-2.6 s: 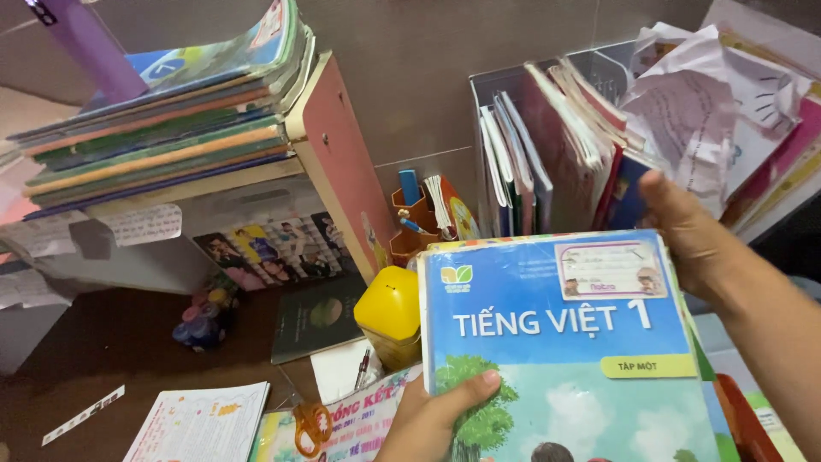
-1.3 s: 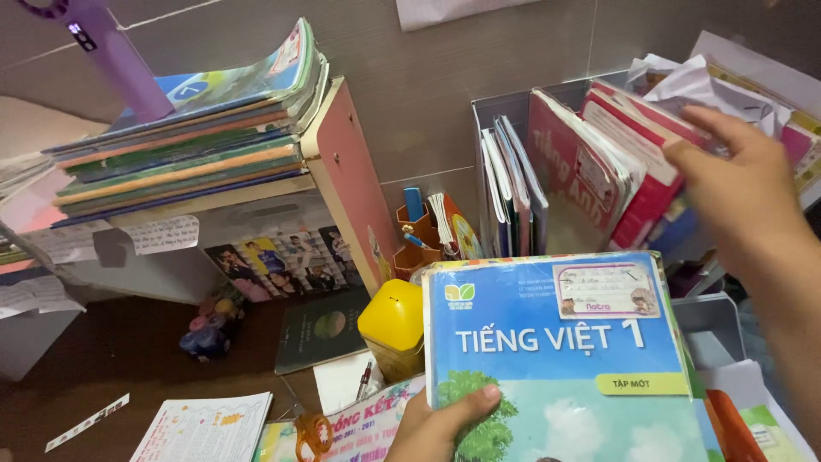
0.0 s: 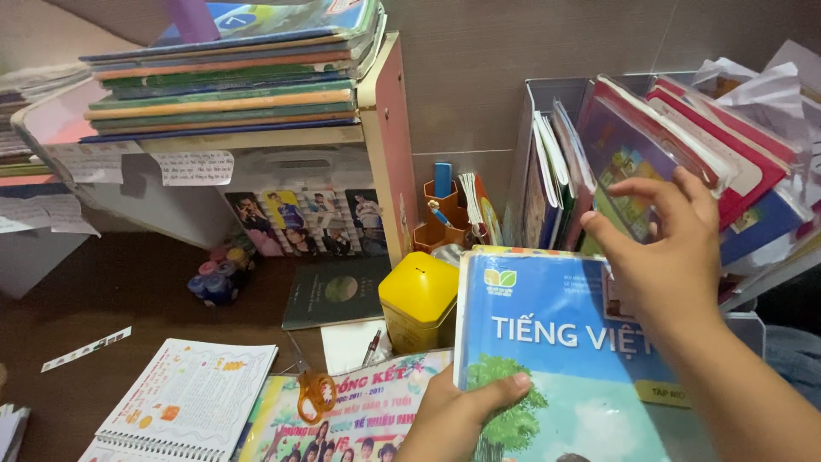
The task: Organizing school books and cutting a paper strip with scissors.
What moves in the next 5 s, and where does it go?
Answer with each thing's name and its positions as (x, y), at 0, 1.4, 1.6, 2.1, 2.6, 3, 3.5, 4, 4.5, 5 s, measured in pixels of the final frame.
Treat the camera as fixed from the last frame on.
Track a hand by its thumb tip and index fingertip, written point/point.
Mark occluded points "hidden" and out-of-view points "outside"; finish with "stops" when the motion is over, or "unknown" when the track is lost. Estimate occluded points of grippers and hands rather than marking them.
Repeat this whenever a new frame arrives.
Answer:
stack of textbooks with blue Tiếng Việt 1 cover: (577, 379) (582, 385) (584, 388) (586, 391) (589, 394) (583, 393) (588, 395) (585, 392) (583, 396) (589, 401)
purple illustrated book: (629, 160) (664, 155) (680, 160) (709, 154) stops
thin dark pink book: (580, 180) (615, 175) (612, 169) (615, 170) (650, 163) (656, 162) (622, 158) stops
green coloring book: hidden hidden hidden (647, 170) (640, 178) (635, 184) (628, 193) stops
left hand: (516, 386)/(505, 367) (524, 396)/(516, 371) (523, 395)/(514, 374) (521, 393)/(511, 374) (520, 394)/(507, 376) (518, 396)/(508, 380) (517, 397)/(507, 380) (515, 393)/(505, 376) (513, 398)/(503, 384) (516, 399)/(506, 385)
right hand: (591, 225)/(608, 204) (592, 252)/(590, 211) (577, 248)/(574, 201) (573, 246)/(562, 203) (591, 251)/(577, 202) (600, 255)/(595, 206) (559, 268)/(553, 237) (553, 269)/(547, 238) (550, 273)/(578, 224) (566, 271)/(593, 223)

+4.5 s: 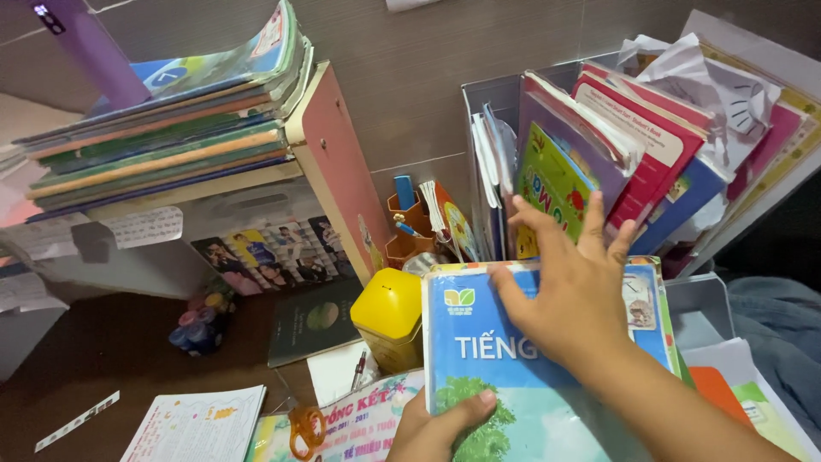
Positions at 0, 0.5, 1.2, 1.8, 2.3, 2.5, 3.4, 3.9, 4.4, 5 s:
red Tiếng Anh textbook: (597, 122) (597, 122) (597, 122) (597, 122) (597, 122) (597, 122) (597, 122) (546, 169) (501, 169) (555, 172)
purple illustrated book: (580, 148) (580, 148) (543, 168) (494, 172) stops
green coloring book: (552, 186) (547, 188) (520, 187) hidden hidden hidden hidden hidden hidden hidden
right hand: (496, 274)/(514, 224) (510, 270)/(527, 222) (553, 245)/(566, 193) (505, 266)/(504, 216) (505, 265)/(509, 214) (506, 264)/(505, 214) (506, 269)/(512, 214) (569, 241)/(589, 196) (535, 260)/(528, 220) (625, 220)/(631, 204)

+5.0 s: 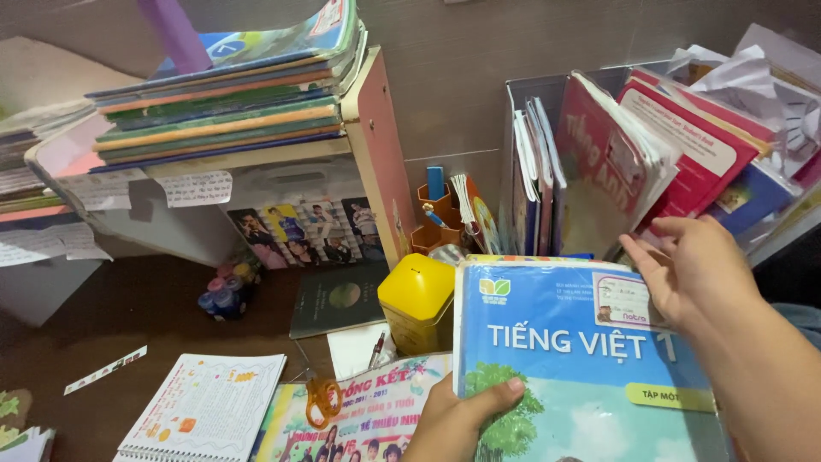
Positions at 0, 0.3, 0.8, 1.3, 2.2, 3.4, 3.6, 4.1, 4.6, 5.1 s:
stack of textbooks with blue Tiếng Việt 1 cover: (580, 382) (581, 382) (586, 390) (461, 349) outside hidden hidden hidden hidden hidden
red book with white title panel: (695, 154) (691, 149) (679, 184) (679, 184) hidden hidden hidden hidden hidden hidden
dark blue book: (747, 205) (736, 197) (678, 186) (720, 256) hidden hidden hidden hidden hidden hidden
left hand: (513, 390)/(504, 377) (510, 393)/(505, 380) (509, 404)/(504, 385) (350, 346)/(369, 345) unknown
right hand: (670, 229)/(678, 215) (669, 232)/(691, 211) (634, 264)/(694, 185) outside/(707, 386) outside unknown

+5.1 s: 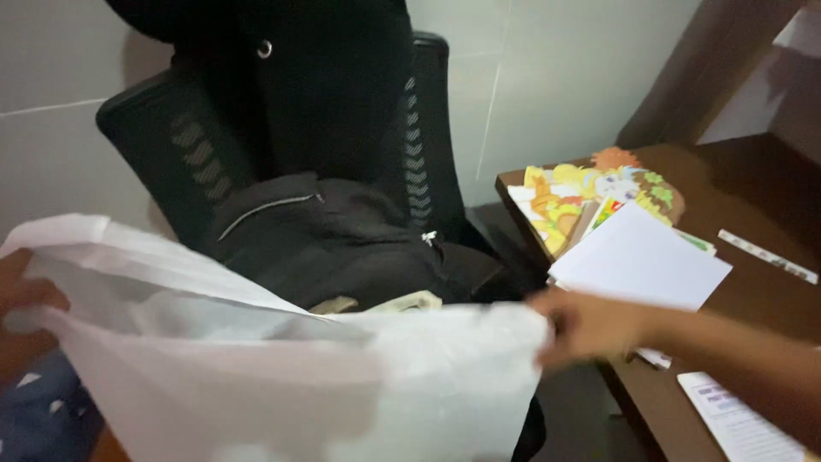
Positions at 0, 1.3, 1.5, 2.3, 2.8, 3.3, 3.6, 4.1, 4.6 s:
white plastic bag: (289, 372) (569, 279) (569, 279) (569, 279) (569, 279) (569, 279) hidden hidden hidden
open spiral notebook: outside outside outside outside outside (816, 444) outside outside outside
left hand: (77, 326)/(67, 314) (771, 439)/(805, 426) outside outside outside/(776, 450) (705, 367)/(699, 341) (705, 345)/(703, 351) (699, 335)/(715, 352) (713, 351)/(703, 343)
right hand: (542, 362)/(539, 349) outside outside outside outside outside outside outside outside

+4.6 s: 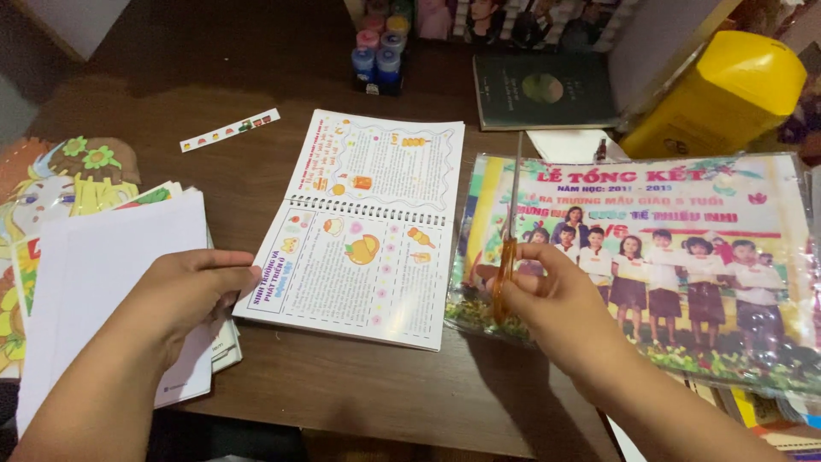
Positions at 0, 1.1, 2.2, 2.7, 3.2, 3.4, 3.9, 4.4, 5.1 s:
orange-handled scissors: (508, 244) (482, 257) (485, 283) (469, 397) (432, 375) (426, 373) (424, 371) (420, 371) (418, 374)
open spiral notebook: (366, 216) (376, 212) (372, 206) (376, 195) (380, 201) stops
left hand: (252, 278)/(251, 269) (256, 260)/(256, 291) (286, 272)/(282, 264) (360, 276)/(364, 278) (368, 285)/(374, 294) (371, 285)/(375, 291) (373, 285)/(378, 290) (392, 295)/(395, 305) (394, 294)/(394, 306)
right hand: (496, 286)/(494, 259) (466, 289)/(478, 274) (473, 315)/(480, 298) (480, 428)/(460, 418) (431, 412)/(420, 402) (419, 419)/(415, 399) (417, 413)/(411, 398) (415, 420)/(408, 405) (409, 424)/(405, 409)

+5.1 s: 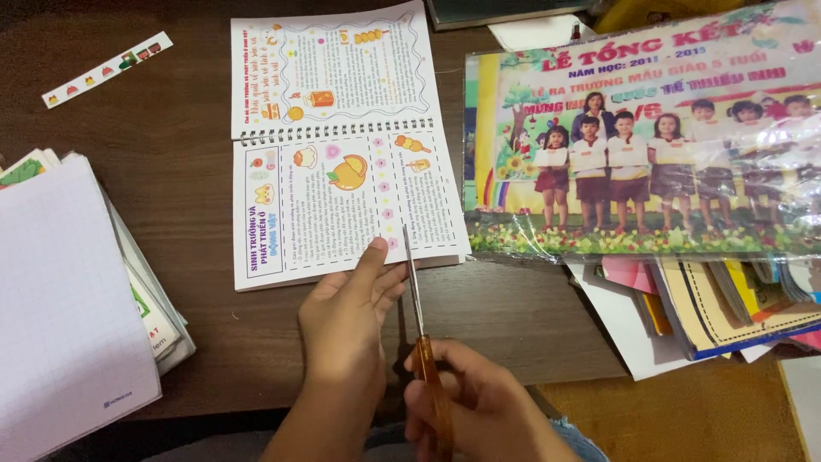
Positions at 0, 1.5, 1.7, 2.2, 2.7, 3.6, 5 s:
orange-handled scissors: (423, 340) (426, 321) (423, 315) (422, 313) (423, 295) (421, 268) (420, 243)
left hand: (376, 252)/(378, 265) (382, 252)/(385, 264) (383, 252)/(385, 266) (382, 250)/(384, 266) (383, 251)/(386, 266) (384, 250)/(390, 268) (372, 229)/(390, 224)
right hand: (417, 390)/(409, 374) (416, 368)/(411, 354) (413, 357)/(407, 344) (413, 358)/(406, 340) (416, 336)/(410, 324) (414, 307)/(408, 302) (413, 271)/(397, 280)

